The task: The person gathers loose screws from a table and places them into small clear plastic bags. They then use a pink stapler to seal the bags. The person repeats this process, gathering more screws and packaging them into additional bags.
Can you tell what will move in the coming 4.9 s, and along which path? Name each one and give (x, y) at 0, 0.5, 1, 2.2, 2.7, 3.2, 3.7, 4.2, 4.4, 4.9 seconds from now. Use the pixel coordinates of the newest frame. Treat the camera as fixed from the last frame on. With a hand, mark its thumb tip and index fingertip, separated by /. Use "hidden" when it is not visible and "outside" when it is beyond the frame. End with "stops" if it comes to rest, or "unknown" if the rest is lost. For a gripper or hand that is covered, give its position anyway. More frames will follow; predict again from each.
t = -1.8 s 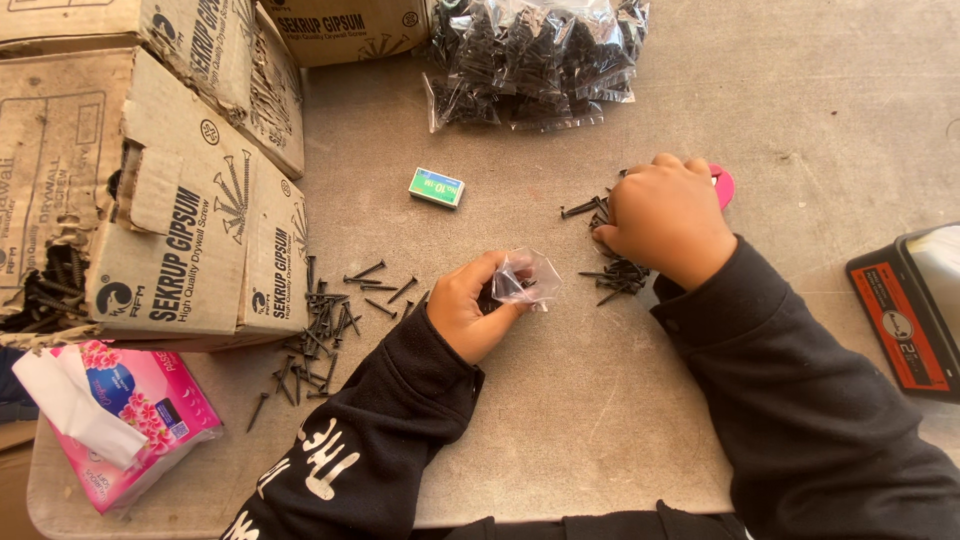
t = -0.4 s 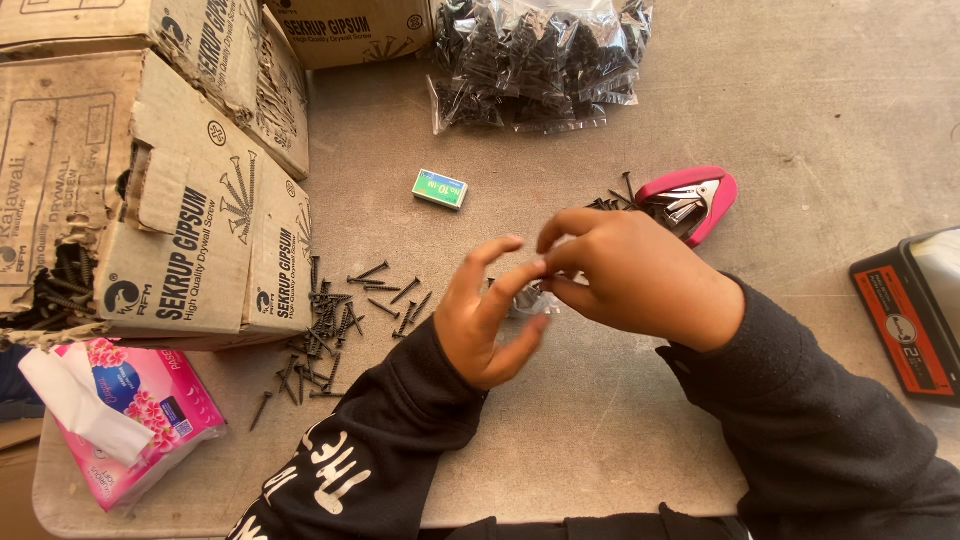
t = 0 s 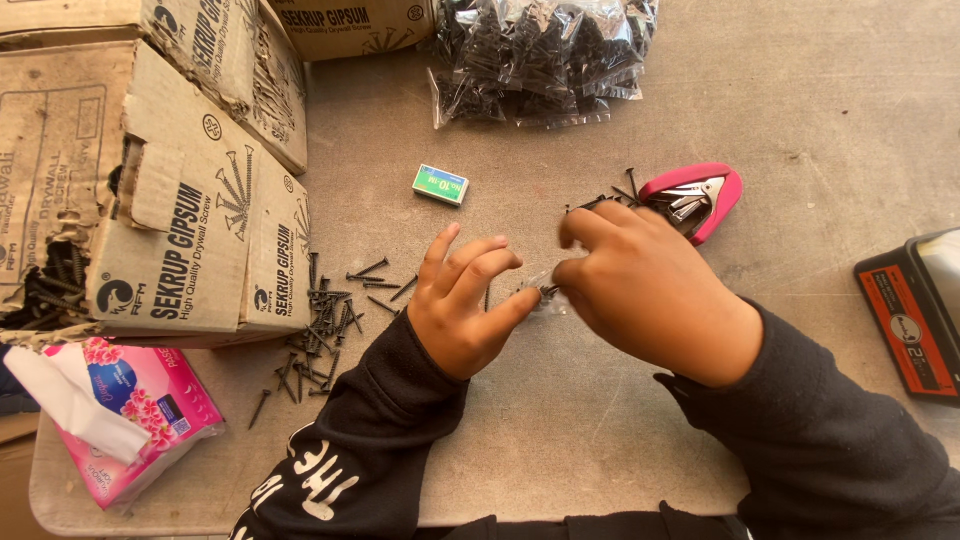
small clear plastic bag: (537, 295) (531, 298) (544, 289) (545, 304) (559, 311) (578, 310) (587, 303) (573, 302) (580, 304) (585, 303)
left hand: (534, 290)/(528, 298) (548, 309)/(546, 318) (547, 318)/(544, 293) (547, 321)/(553, 322) (557, 329)/(553, 327) (565, 326)/(566, 321) (564, 303)/(576, 305) (556, 305)/(568, 306) (568, 314)/(575, 315) (563, 314)/(566, 313)
right hand: (566, 278)/(575, 284) (567, 310)/(555, 297) (619, 257)/(631, 251) (546, 314)/(540, 312) (571, 318)/(572, 295) (612, 278)/(596, 278) (649, 251)/(647, 254) (592, 295)/(583, 283) (589, 304)/(588, 305) (639, 279)/(634, 273)

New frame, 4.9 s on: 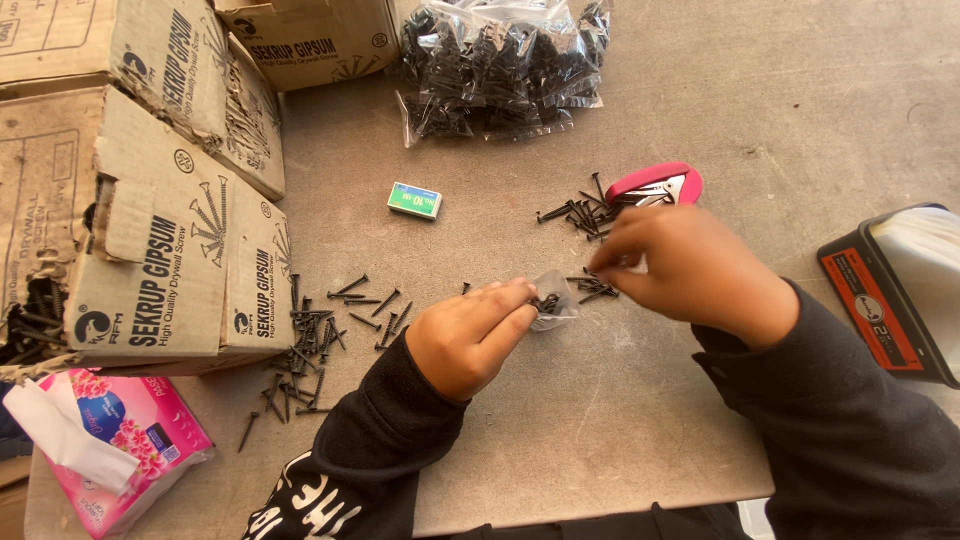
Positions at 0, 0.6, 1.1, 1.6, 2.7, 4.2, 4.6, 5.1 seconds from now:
black screw: (582, 279) (587, 280) (541, 305) hidden hidden hidden hidden hidden
left hand: (527, 313)/(531, 312) (523, 315)/(530, 317) (524, 321)/(535, 320) (531, 319)/(538, 315) (528, 326)/(542, 320) (537, 321)/(541, 314) (545, 338)/(553, 335) (544, 325)/(548, 323)
right hand: (603, 276)/(598, 271) (605, 287)/(615, 279) (558, 313)/(559, 308) (559, 287)/(549, 281) (558, 311)/(549, 306) (556, 300)/(554, 290) (558, 334)/(554, 308) (610, 264)/(615, 256)

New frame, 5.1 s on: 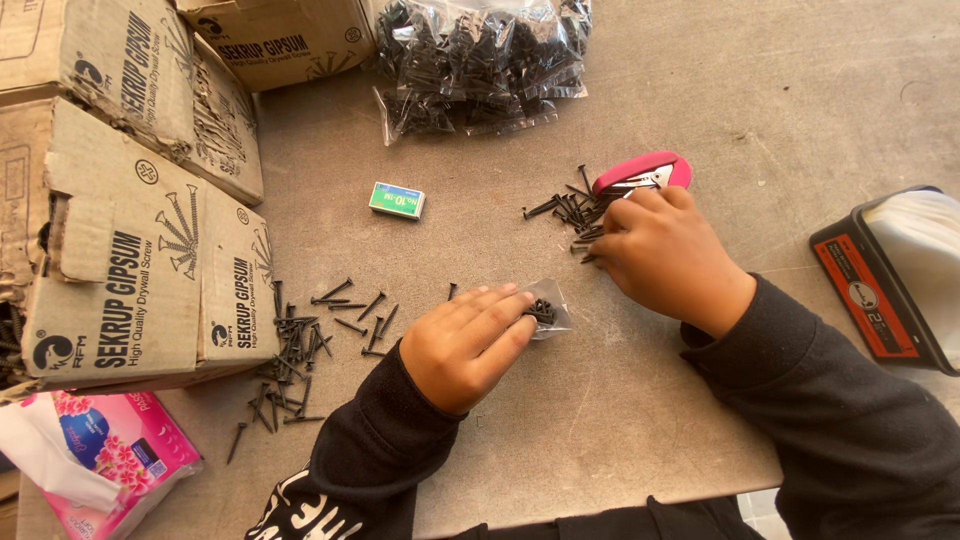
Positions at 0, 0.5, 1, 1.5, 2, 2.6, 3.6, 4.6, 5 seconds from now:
small clear plastic bag: (542, 309) (539, 313) (528, 319) (543, 303) (541, 306) (530, 314) (532, 303) (538, 317) (520, 309)
black screw: hidden hidden hidden (582, 242) (589, 244) (535, 311) hidden hidden hidden
black screw: hidden hidden hidden hidden hidden hidden (587, 238) (544, 315) hidden
left hand: (528, 326)/(533, 324) (527, 332)/(537, 324) (527, 330)/(542, 324) (524, 319)/(534, 314) (519, 324)/(529, 321) (524, 325)/(540, 322) (515, 324)/(522, 321) (538, 335)/(548, 332) (548, 352)/(484, 240)
right hand: (598, 259)/(603, 250) (604, 273)/(607, 255) (540, 317)/(548, 311) (588, 238)/(584, 232) (598, 250)/(606, 236) (549, 316)/(544, 308) (603, 245)/(611, 234) (557, 332)/(554, 314) (614, 243)/(610, 232)

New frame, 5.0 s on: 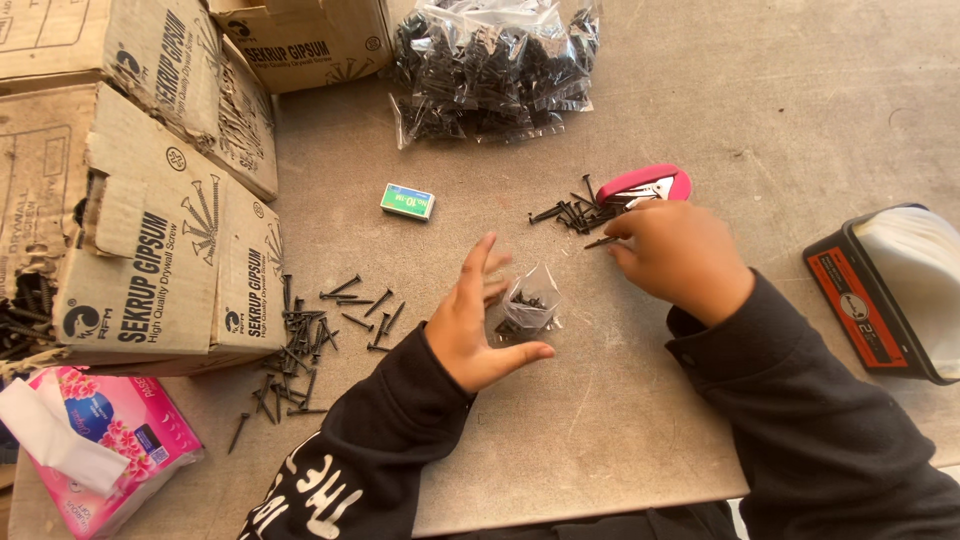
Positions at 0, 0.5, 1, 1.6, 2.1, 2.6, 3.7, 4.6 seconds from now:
small clear plastic bag: (526, 307) (525, 304) (522, 304) (513, 299) (517, 300) (509, 306) (524, 299) (512, 293)
black screw: (598, 243) (573, 239) (560, 242) (525, 285) (529, 300) hidden hidden hidden
black screw: hidden hidden hidden hidden hidden hidden (600, 225) (529, 264)
left hand: (552, 350)/(493, 240) (543, 323)/(527, 272) (531, 301)/(538, 276) (531, 314)/(521, 261) (530, 331)/(526, 310) (522, 313)/(516, 319) (545, 320)/(529, 253) (535, 305)/(521, 272)
right hand: (617, 249)/(613, 239) (591, 223)/(596, 227) (567, 250)/(566, 244) (543, 287)/(538, 282) (526, 312)/(533, 294) (522, 305)/(530, 291) (610, 216)/(606, 210) (541, 271)/(534, 265)

